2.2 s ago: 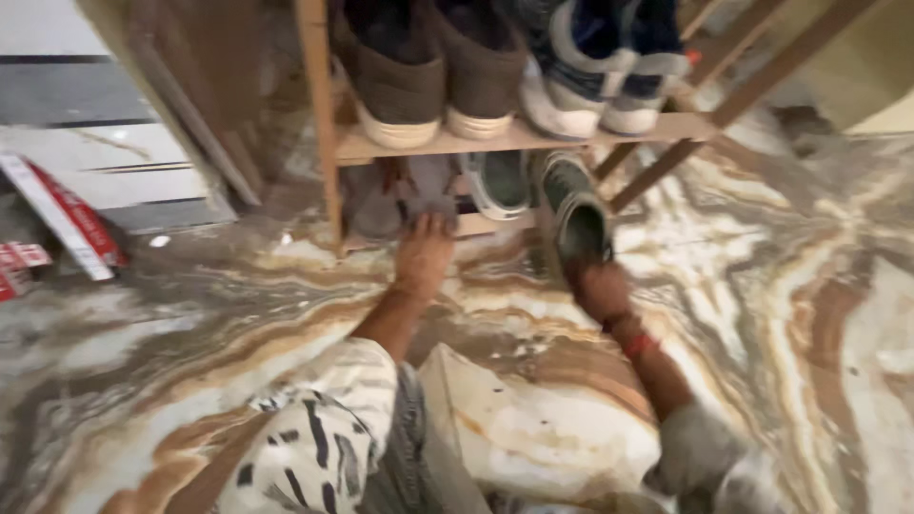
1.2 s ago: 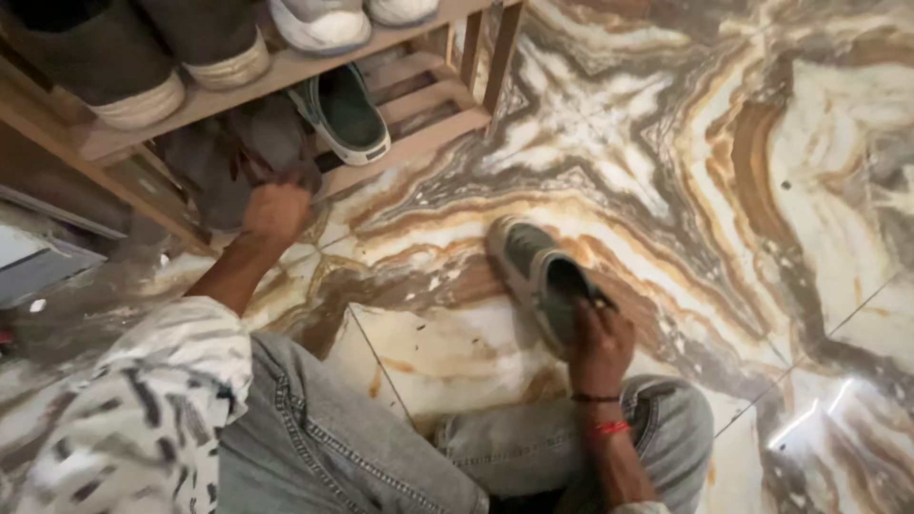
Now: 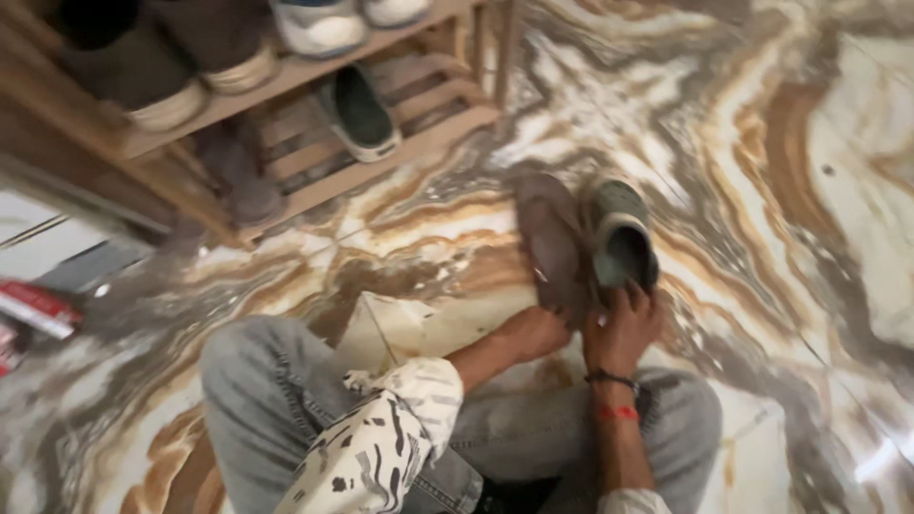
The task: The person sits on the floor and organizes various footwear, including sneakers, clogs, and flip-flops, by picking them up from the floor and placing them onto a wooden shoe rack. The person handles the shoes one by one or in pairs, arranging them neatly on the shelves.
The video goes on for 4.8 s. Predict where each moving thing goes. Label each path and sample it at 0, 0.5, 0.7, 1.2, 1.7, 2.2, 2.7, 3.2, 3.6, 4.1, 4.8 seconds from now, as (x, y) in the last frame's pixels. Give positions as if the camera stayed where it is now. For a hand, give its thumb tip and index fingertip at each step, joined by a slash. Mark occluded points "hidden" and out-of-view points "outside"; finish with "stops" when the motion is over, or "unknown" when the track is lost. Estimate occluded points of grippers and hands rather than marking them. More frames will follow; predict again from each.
green clog with cream sole: (357, 113) (357, 113) (357, 113) (361, 125) (492, 244) (512, 238) (520, 239) stops
brown flip-flop: (236, 171) (236, 171) (236, 171) (224, 179) (389, 192) (446, 250) (459, 257) stops
dark brown loafer: (126, 64) (126, 64) (126, 64) (126, 64) (126, 64) (126, 64) (126, 64) outside (104, 24) (276, 194) (397, 234)
navy blue sneaker: (396, 11) (396, 11) (396, 11) (396, 11) (396, 11) (396, 11) (396, 11) (396, 11) outside (677, 97) (710, 236)
left hand: (560, 340)/(557, 337) (301, 206)/(286, 188) (292, 218)/(253, 203) (276, 203)/(220, 181) (416, 250)/(379, 220) (476, 335)/(441, 287) (386, 232)/(380, 217) (168, 37)/(125, 51) (173, 66)/(137, 83) (342, 302)/(301, 305) (427, 314)/(425, 313)
right hand: (600, 308)/(607, 291) (465, 271)/(468, 265) (374, 196)/(387, 170) (347, 167)/(366, 134) (476, 309)/(503, 297) (495, 312)/(525, 304) (493, 290)/(516, 255) (398, 16)/outside outside (723, 132)/(766, 120) (714, 294)/(738, 289)

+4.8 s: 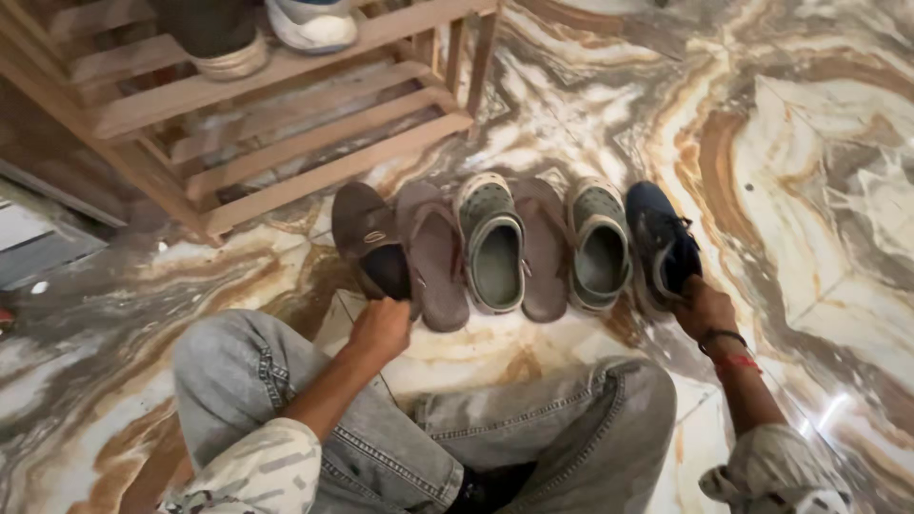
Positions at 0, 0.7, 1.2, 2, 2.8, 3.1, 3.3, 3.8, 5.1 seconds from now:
dark brown loafer: (371, 243) (380, 253) (380, 253) (380, 253) (380, 253) (380, 253) (380, 253) (380, 253) (345, 270)
dark brown loafer: (214, 36) (214, 36) outside (382, 115) (476, 259) (280, 243) (313, 254) (317, 253) (262, 235)
navy blue sneaker: (310, 24) (310, 24) outside (684, 201) (744, 287) stops
left hand: (402, 321)/(400, 319) (252, 107)/(191, 23) (247, 38)/(202, 9) (387, 213)/(358, 208) (449, 320)/(420, 307) (327, 302)/(300, 311) (362, 299)/(335, 306) (356, 296)/(334, 276) (277, 285)/(250, 271)
right hand: (667, 298)/(687, 293) (449, 102)/(462, 75) (309, 12)/outside (707, 231)/(741, 216) (672, 308)/(704, 291) (639, 295)/(654, 279) (639, 294)/(650, 286) (627, 302)/(632, 290) (380, 327)/(379, 305)

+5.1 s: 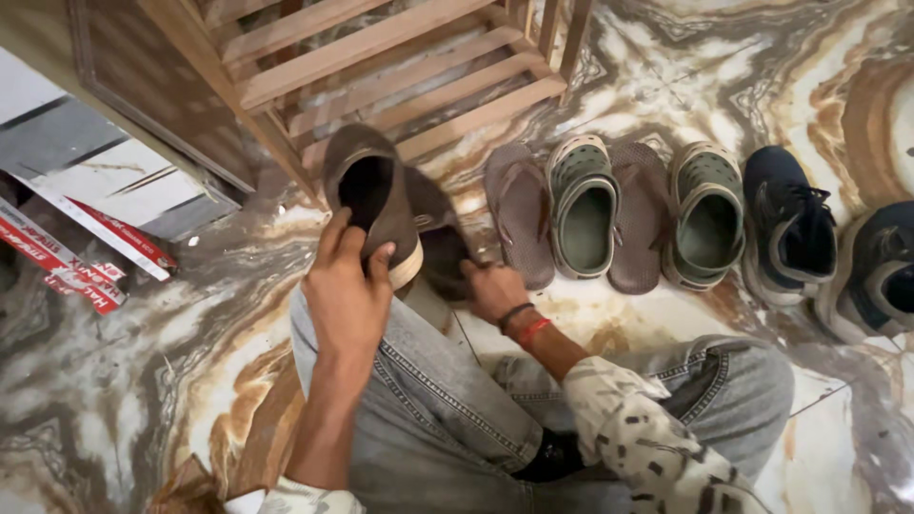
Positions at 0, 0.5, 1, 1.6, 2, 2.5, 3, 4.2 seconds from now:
dark brown loafer: (436, 236) (493, 214) (498, 215) (507, 211) (462, 155) (351, 111) (340, 108) (376, 104)
dark brown loafer: (371, 200) (436, 222) (443, 225) (449, 217) (399, 174) (304, 133) (293, 128) (326, 127)
left hand: (386, 247)/(363, 233) (466, 294)/(467, 286) (460, 261)/(430, 257) (464, 286)/(444, 247) (418, 238)/(388, 199) (310, 153)/(298, 135) (289, 140)/(269, 137) (464, 203)/(475, 173)
right hand: (467, 293)/(467, 271) (529, 280)/(530, 262) (527, 253)/(542, 244) (532, 270)/(528, 257) (504, 210)/(501, 202) (376, 129)/(382, 123) (362, 115)/(367, 117) (670, 254)/(673, 246)

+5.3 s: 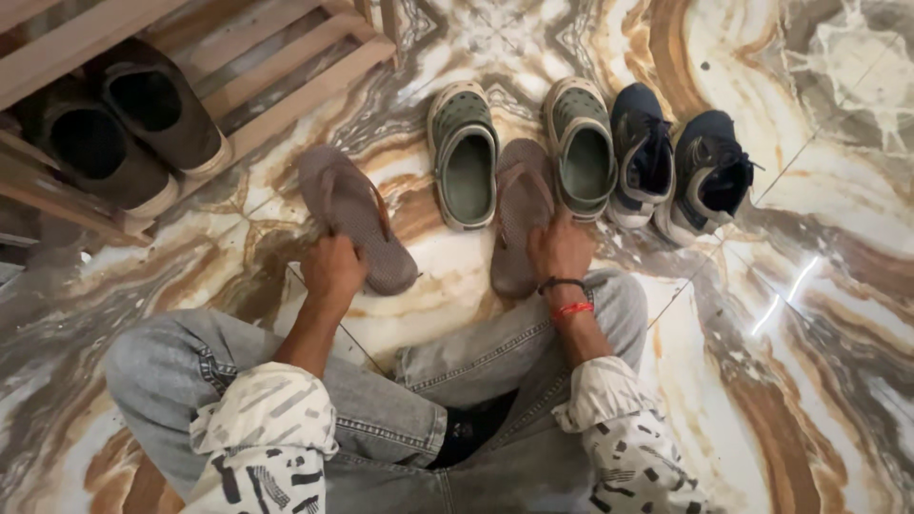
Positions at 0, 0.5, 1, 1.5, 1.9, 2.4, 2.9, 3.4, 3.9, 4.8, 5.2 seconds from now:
brown flip-flop: (523, 217) (541, 221) (404, 228) (399, 228) (398, 232) (411, 224) (409, 213) (324, 65) (302, 69) (276, 49) (280, 48)
brown flip-flop: (356, 218) (308, 226) (304, 242) (339, 245) (338, 247) (352, 240) (349, 233) (259, 94) (257, 95) (230, 80) (225, 74)
left hand: (362, 250)/(348, 254) (289, 245)/(283, 239) (279, 243)/(283, 248) (317, 256)/(321, 254) (322, 269)/(320, 264) (365, 298)/(352, 289) (360, 295)/(357, 291) (277, 149)/(270, 140) (280, 127)/(270, 119) (253, 120)/(247, 126) (252, 115)/(246, 116)
right hand: (535, 232)/(547, 234) (562, 231)/(571, 235) (416, 241)/(426, 233) (425, 242)/(426, 235) (429, 260)/(445, 257) (442, 282)/(449, 288) (451, 272)/(448, 261) (382, 116)/(374, 109) (352, 97)/(356, 95) (338, 83)/(339, 72) (339, 83)/(345, 68)

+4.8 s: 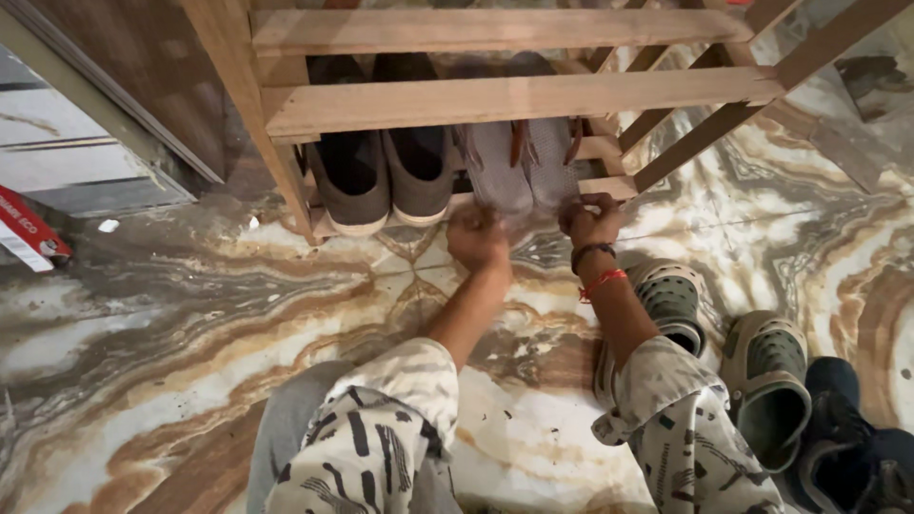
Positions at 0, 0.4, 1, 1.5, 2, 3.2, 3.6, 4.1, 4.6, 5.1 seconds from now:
green clog with cream sole: (767, 388) (767, 388) (767, 388) (767, 388) (713, 407) (612, 396) (615, 401) (692, 335) (467, 39) outside
green clog with cream sole: (661, 317) (661, 317) (644, 353) (610, 372) (583, 371) (546, 372) (552, 387) (611, 360) (304, 66) outside
left hand: (493, 210)/(483, 212) (492, 203)/(484, 200) (608, 403)/(597, 385) (591, 439)/(559, 408) (556, 418)/(545, 391) (529, 456)/(500, 416) (537, 456)/(504, 416) (575, 494)/(525, 419) (306, 132)/(271, 150) (324, 153)/(285, 93)
right hand: (575, 207)/(583, 199) (577, 209)/(591, 199) (637, 445)/(639, 434) (760, 473)/(785, 485) (732, 495)/(746, 488) (610, 491)/(630, 470) (623, 480)/(630, 467) (688, 463)/(664, 462) (514, 126)/(535, 92) (449, 111)/(509, 29)

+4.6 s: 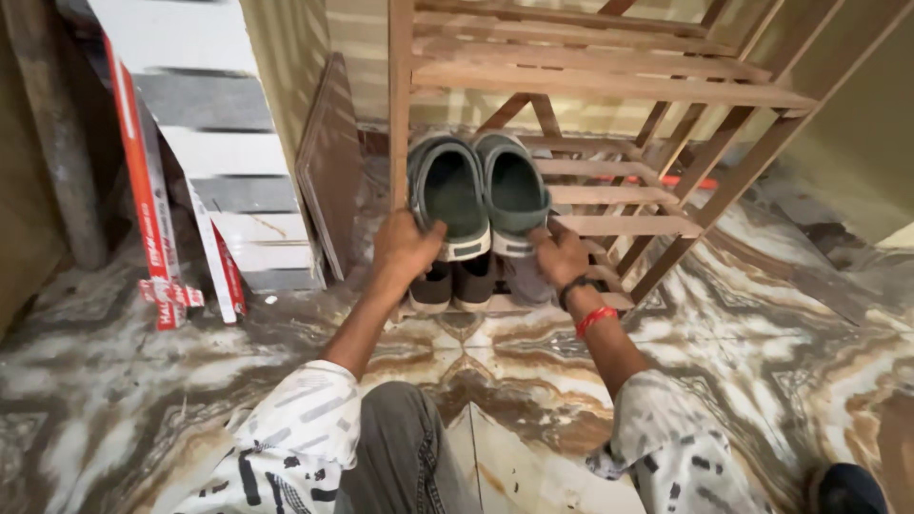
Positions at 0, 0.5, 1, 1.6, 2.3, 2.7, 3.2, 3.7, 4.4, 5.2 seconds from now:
green clog with cream sole: (513, 190) (489, 158) (487, 157) (503, 181) (522, 210) stops
green clog with cream sole: (448, 194) (426, 162) (429, 156) (439, 175) (451, 196) stops
navy blue sneaker: (850, 490) (850, 490) (850, 490) (850, 490) (760, 483) (653, 424) (665, 417) (665, 417) (674, 426) (675, 383)
navy blue sneaker: outside outside outside outside outside (724, 449) (742, 396) (598, 389) (628, 406) (633, 372)
left hand: (443, 220)/(421, 231) (444, 234)/(432, 207) (429, 226)/(423, 192) (483, 378)/(489, 341) (498, 402)/(504, 384) outside/(628, 459) (559, 413)/(547, 382) (533, 407)/(526, 394) (574, 427)/(565, 408) (595, 440)/(562, 381)
right hand: (537, 228)/(549, 215) (503, 221)/(534, 185) (493, 216)/(521, 183) (711, 491)/(714, 480) outside (668, 484)/(677, 481) (749, 451)/(758, 437) (560, 458)/(568, 431) (645, 475)/(654, 458) (671, 451)/(666, 424)

